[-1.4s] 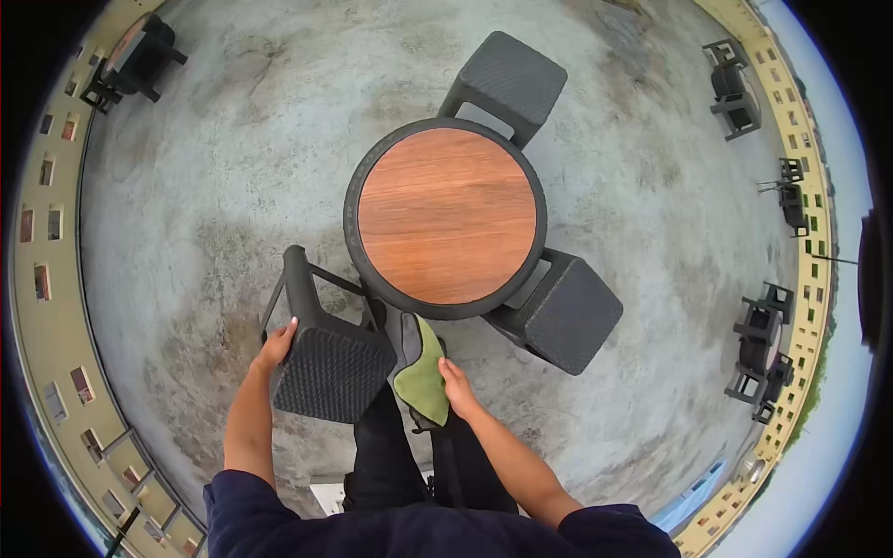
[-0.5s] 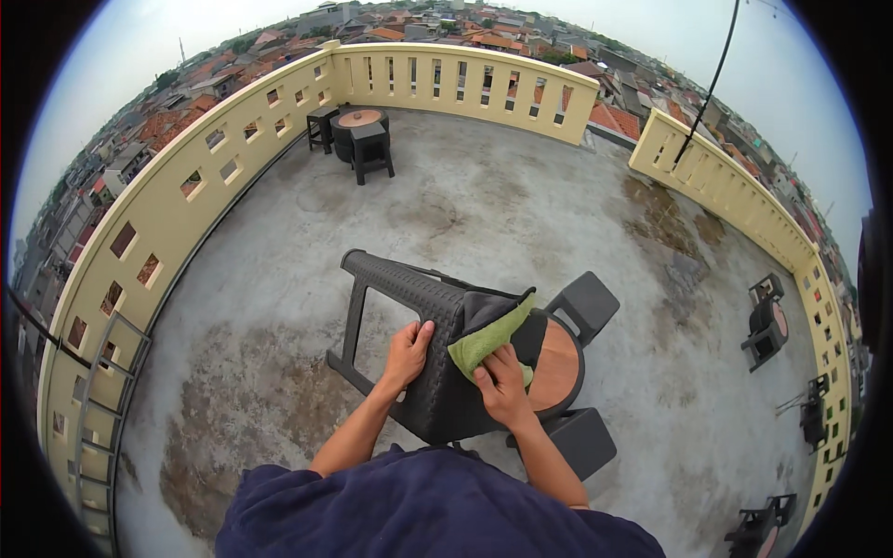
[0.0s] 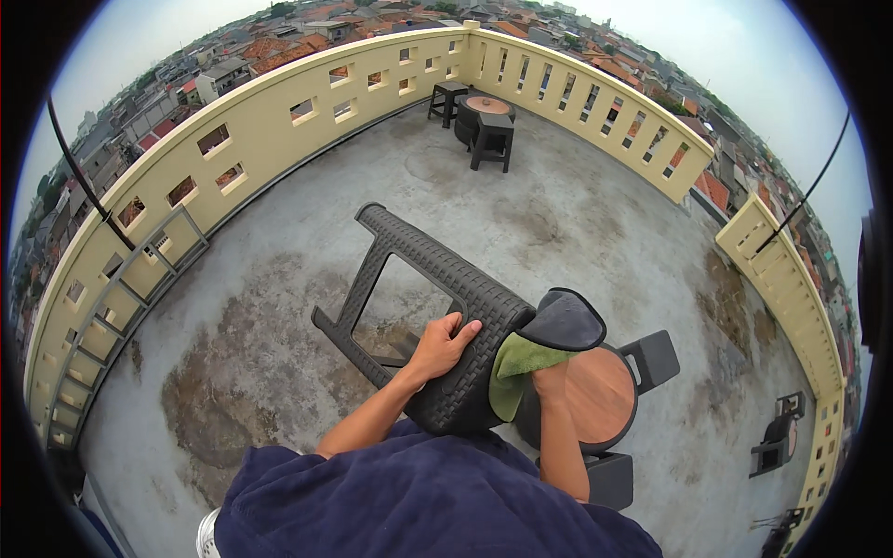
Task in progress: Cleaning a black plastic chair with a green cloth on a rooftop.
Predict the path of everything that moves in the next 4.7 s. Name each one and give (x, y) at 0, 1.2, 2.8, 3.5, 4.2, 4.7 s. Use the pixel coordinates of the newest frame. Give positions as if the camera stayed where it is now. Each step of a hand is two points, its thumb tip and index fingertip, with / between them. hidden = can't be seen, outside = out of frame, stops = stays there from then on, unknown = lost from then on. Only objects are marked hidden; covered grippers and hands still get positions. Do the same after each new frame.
black plastic stool: (433, 314) (364, 228) (419, 115) (543, 158) (563, 182) (571, 195)
green cloth: (537, 349) (413, 192) (428, 146) (559, 219) (580, 182) (563, 206)
left hand: (478, 321)/(459, 339) (379, 207)/(375, 227) (420, 108)/(428, 116) (552, 152)/(557, 165) (582, 184)/(589, 197) (579, 214)/(582, 228)
right hand: (519, 349)/(537, 324) (408, 185)/(434, 162) (417, 151)/(430, 132) (551, 203)/(569, 208) (578, 173)/(596, 175) (561, 196)/(584, 205)

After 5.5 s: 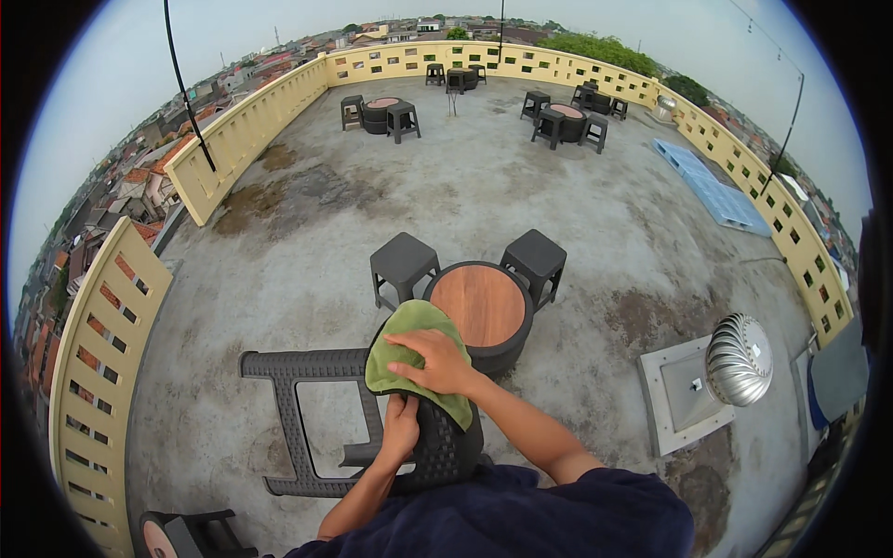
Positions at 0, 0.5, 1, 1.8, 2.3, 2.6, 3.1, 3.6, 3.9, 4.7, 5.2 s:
black plastic stool: (363, 416) (368, 412) (367, 414) (392, 413) (362, 441) (349, 444) (363, 428) (374, 410) (363, 374) (346, 402) (370, 388)
green cloth: (419, 359) (422, 370) (460, 362) (480, 365) (396, 390) (390, 378) (404, 389) (456, 390) (451, 379) (446, 428) (455, 426)
left hand: (409, 395)/(413, 381) (406, 391)/(408, 386) (417, 390)/(414, 384) (406, 412)/(406, 413) (424, 457)/(409, 427) (435, 462)/(406, 423) (436, 460)/(413, 415) (421, 455)/(402, 442) (345, 419)/(324, 416) (326, 413)/(321, 407) (381, 422)/(382, 428)
right hand: (395, 366)/(393, 339) (398, 360)/(386, 356) (436, 338)/(428, 349) (442, 336)/(438, 347) (406, 448)/(387, 437) (405, 408)/(376, 409) (392, 401)/(388, 394) (425, 411)/(444, 400) (412, 383)/(441, 380) (409, 420)/(416, 424) (420, 421)/(420, 418)

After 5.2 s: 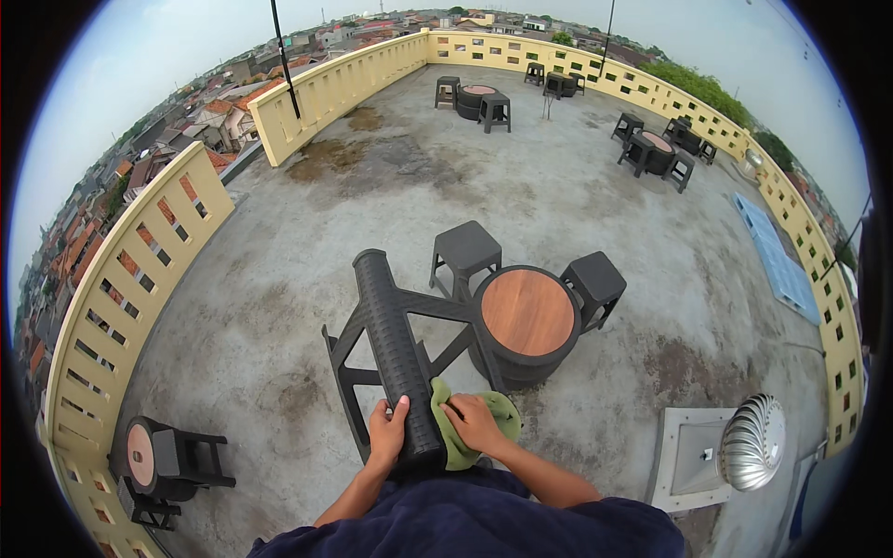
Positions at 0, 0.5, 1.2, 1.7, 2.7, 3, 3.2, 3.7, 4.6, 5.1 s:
black plastic stool: (405, 363) (390, 363) (353, 364) (331, 361) (363, 317) (372, 305) (377, 300) (379, 282) (372, 274) (359, 268)
green cloth: (474, 423) (468, 410) (451, 392) (424, 391) (435, 344) (436, 336) (445, 321) (435, 329) (416, 341) (411, 337)
left hand: (404, 398)/(403, 404) (390, 388)/(392, 393) (362, 386)/(364, 390) (332, 377)/(336, 382) (367, 328)/(367, 336) (380, 322)/(379, 331) (377, 317)/(376, 324) (373, 318)/(371, 321) (375, 323)/(369, 324) (363, 322)/(361, 322)
right hand: (443, 408)/(443, 405) (442, 409)/(438, 382) (451, 386)/(447, 361) (415, 388)/(428, 360) (435, 347)/(428, 318) (420, 348)/(412, 315) (450, 340)/(436, 316) (440, 358)/(429, 331) (391, 377)/(383, 336) (375, 380)/(370, 339)

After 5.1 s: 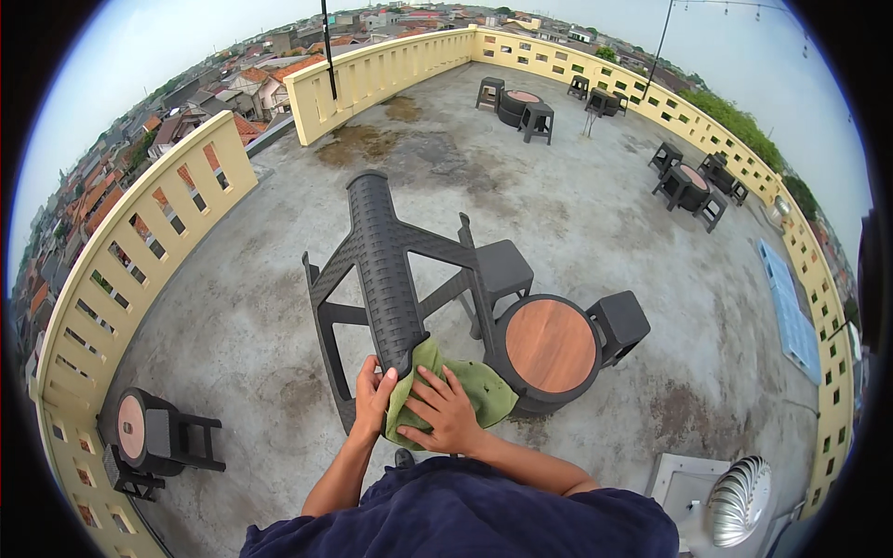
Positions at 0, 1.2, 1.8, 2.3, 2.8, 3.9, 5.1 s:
black plastic stool: (395, 307) (413, 303) (412, 305) (401, 310) stops
green cloth: (445, 393) (458, 391) (493, 365) (487, 366) (487, 370) (479, 376) (479, 358)
left hand: (394, 371)/(390, 366) (398, 364)/(398, 360) (402, 359)/(400, 352) (387, 352)/(387, 349) (391, 361)/(387, 357) (400, 354)/(394, 353) (405, 352)/(399, 349)
right hand: (401, 432)/(401, 391) (430, 443)/(424, 414) (475, 398)/(491, 358) (480, 387)/(481, 355) (484, 389)/(481, 359) (500, 382)/(495, 354) (486, 363)/(483, 346)

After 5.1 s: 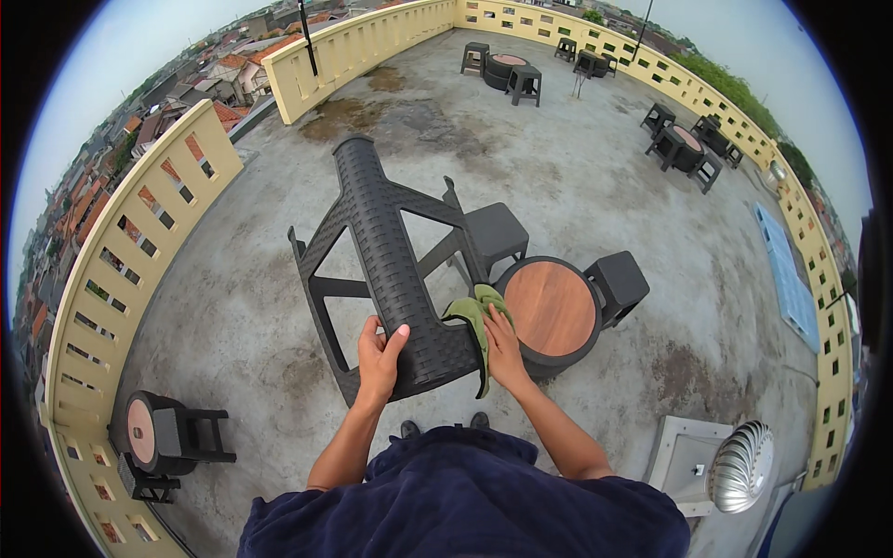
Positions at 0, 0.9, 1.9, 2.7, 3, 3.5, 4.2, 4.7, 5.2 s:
black plastic stool: (392, 279) (393, 298) (405, 311) (433, 321) (438, 321) (470, 324) (469, 331) (477, 339) (472, 343)
green cloth: (477, 325) (466, 351) (443, 356) (412, 366) (386, 296) (428, 317) (445, 299) (445, 302) (436, 279)
left hand: (401, 325)/(394, 322) (408, 330)/(405, 334) (420, 353)/(426, 343) (395, 359)/(369, 333) (387, 275)/(362, 259) (421, 300)/(400, 275) (457, 301)/(426, 259) (445, 290)/(420, 257) (427, 274)/(408, 249)
right hand: (486, 330)/(481, 312) (431, 346)/(436, 305) (456, 337)/(439, 314) (433, 396)/(459, 396) (417, 419)/(439, 402) (435, 414)/(458, 404) (437, 428)/(467, 411) (440, 431)/(464, 410) (443, 434)/(470, 414)

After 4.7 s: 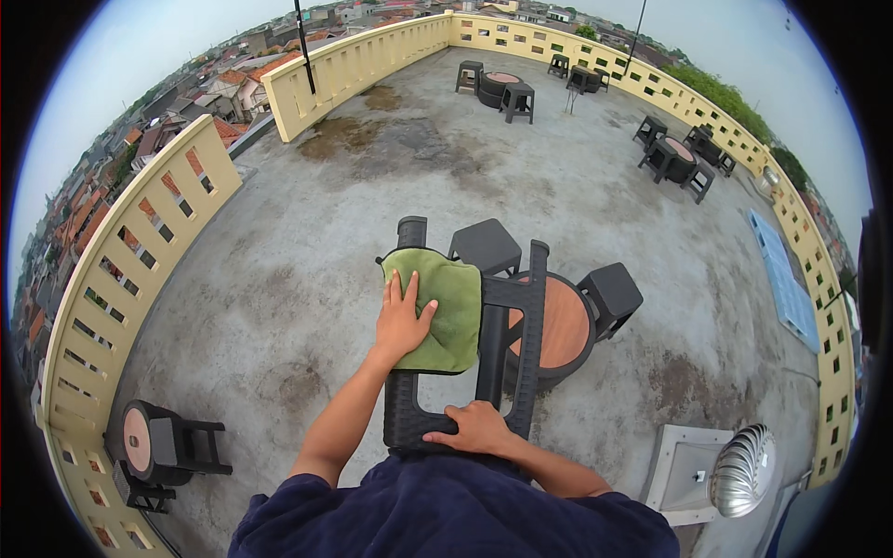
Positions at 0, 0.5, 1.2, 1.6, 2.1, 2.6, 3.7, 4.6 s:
black plastic stool: (465, 346) (459, 349) (471, 348) (448, 342) (458, 340) (503, 328) (542, 335) (602, 313)
green cloth: (434, 310) (425, 288) (441, 287) (401, 268) (412, 268) (460, 334) (498, 366) (552, 317)
left hand: (433, 298)/(409, 266) (416, 282)/(398, 258) (432, 283)/(421, 258) (399, 249)/(378, 250) (415, 252)/(396, 228) (462, 333)/(430, 303) (501, 365)/(477, 338) (550, 314)/(544, 291)
right hand: (428, 437)/(453, 416) (431, 439)/(458, 420) (435, 437)/(460, 417) (428, 438)/(451, 418) (437, 433)/(460, 413) (478, 420)/(500, 408) (522, 415)/(535, 402) (546, 347)/(561, 362)

